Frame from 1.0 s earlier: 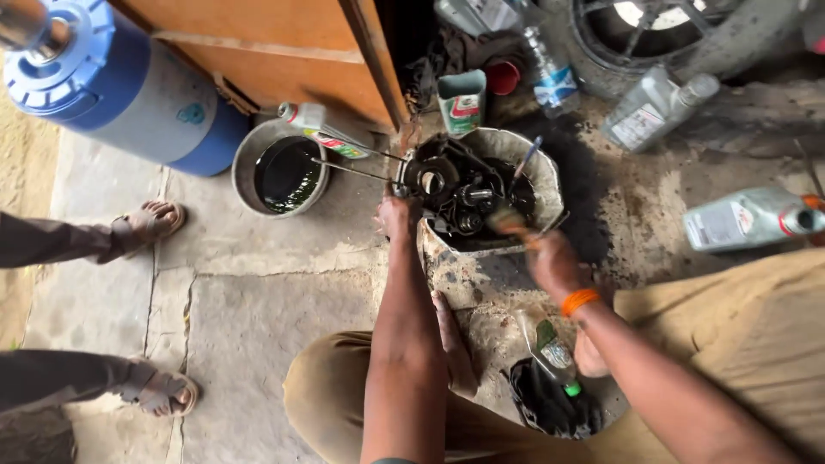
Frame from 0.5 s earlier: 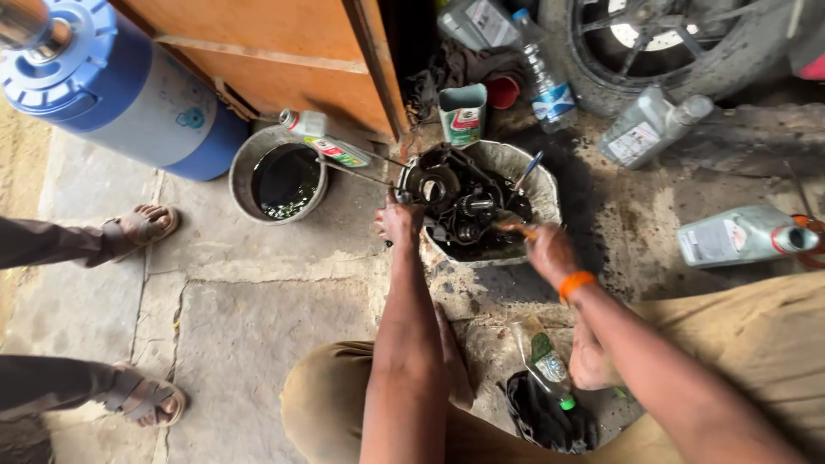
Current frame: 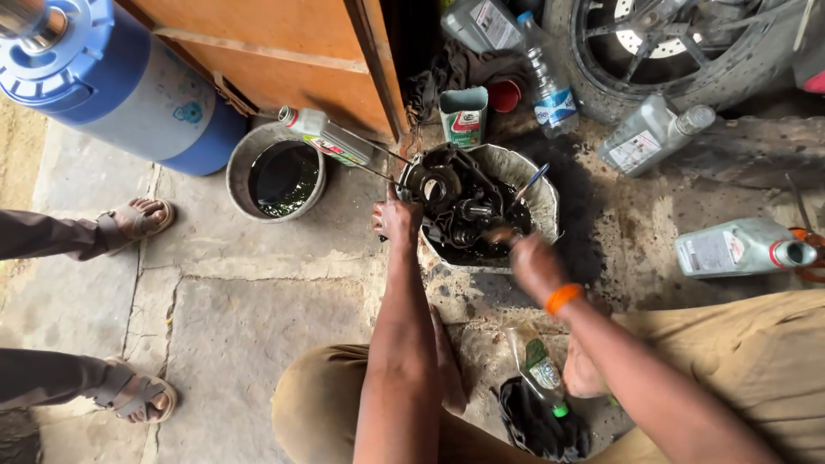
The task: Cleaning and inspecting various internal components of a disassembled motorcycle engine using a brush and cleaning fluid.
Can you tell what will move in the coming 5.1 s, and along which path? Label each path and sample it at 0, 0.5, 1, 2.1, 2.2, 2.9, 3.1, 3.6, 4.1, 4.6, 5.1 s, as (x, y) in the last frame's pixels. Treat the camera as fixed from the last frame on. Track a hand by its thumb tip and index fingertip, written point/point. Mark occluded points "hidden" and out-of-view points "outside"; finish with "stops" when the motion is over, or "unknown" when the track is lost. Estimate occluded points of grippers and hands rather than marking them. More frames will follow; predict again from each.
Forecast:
orange-handled cleaning brush: (512, 240) (518, 196) (514, 231) (503, 195) (508, 205) (511, 225) (505, 227) (506, 223) (494, 210) (507, 208) (492, 204)
left hand: (408, 212)/(385, 176) (417, 203)/(389, 166) (423, 197)/(395, 164) (428, 193)/(400, 159) (426, 191)/(400, 158) stops
right hand: (523, 251)/(513, 250) (533, 209)/(534, 203) (521, 235)/(524, 235) (518, 202)/(515, 201) (517, 205)/(520, 198) (520, 229)/(524, 229) (515, 234)/(515, 226) (515, 231)/(515, 223) (508, 219)/(505, 214) (516, 215)/(510, 208) (501, 214)/(497, 209)

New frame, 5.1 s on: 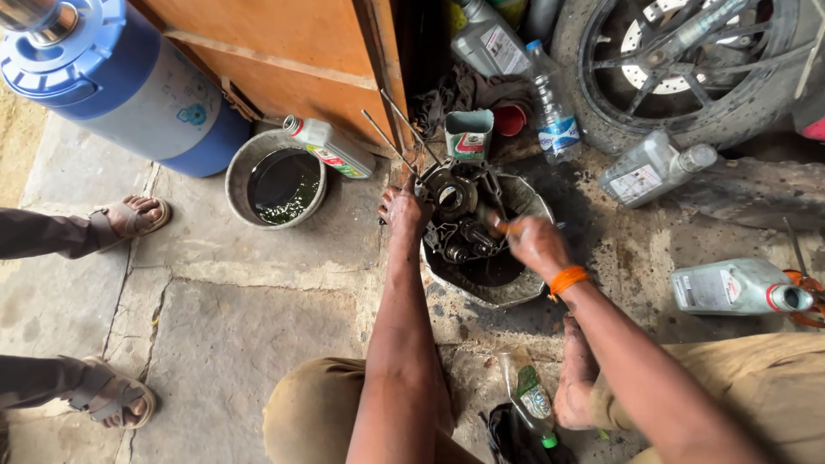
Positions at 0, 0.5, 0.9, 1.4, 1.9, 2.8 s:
orange-handled cleaning brush: (504, 227) (510, 218) (478, 218) (497, 214) stops
right hand: (513, 237)/(509, 232) (527, 223)/(526, 213) (475, 223)/(478, 213) (506, 206)/(507, 212) (502, 221)/(502, 218) (503, 221)/(504, 215)

